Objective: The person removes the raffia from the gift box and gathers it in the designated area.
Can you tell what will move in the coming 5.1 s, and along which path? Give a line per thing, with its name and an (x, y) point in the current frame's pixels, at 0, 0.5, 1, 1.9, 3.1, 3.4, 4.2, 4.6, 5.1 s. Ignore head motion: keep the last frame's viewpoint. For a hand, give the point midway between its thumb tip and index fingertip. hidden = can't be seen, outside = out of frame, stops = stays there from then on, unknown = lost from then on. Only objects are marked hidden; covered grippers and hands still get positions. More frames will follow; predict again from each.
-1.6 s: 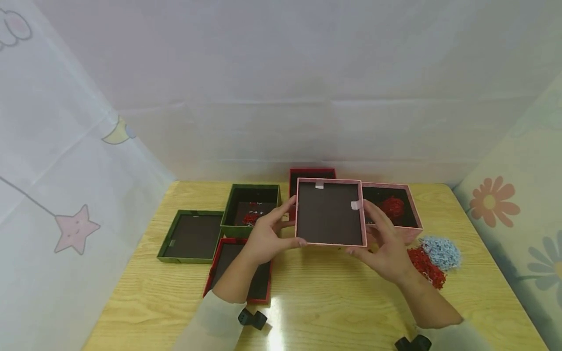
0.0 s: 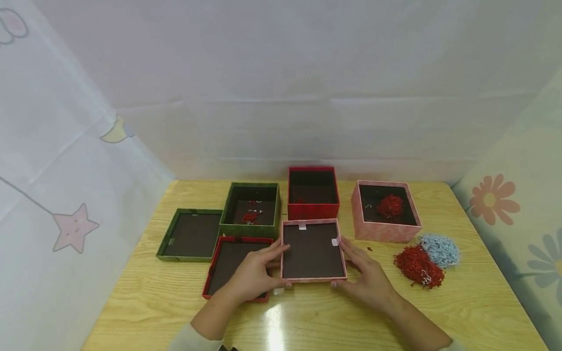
left hand: (283, 264) (287, 270) (287, 267) (289, 253) (324, 230) (340, 225) (355, 217) (361, 211) (361, 209)
right hand: (327, 262) (327, 267) (328, 267) (332, 261) (362, 227) (374, 217) (383, 200) stops

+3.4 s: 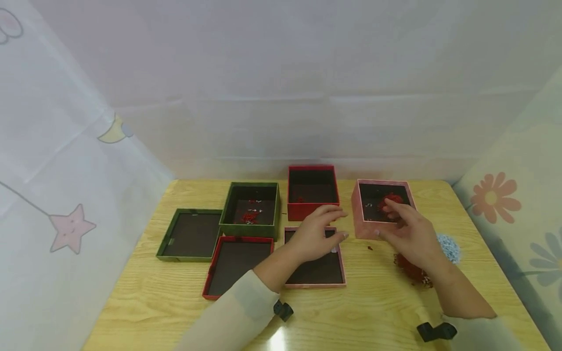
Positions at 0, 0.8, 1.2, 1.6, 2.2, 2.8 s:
left hand: (341, 224) (355, 216) (362, 211) stops
right hand: (375, 216) (383, 199) (383, 197) (379, 199) (374, 205) (377, 209)

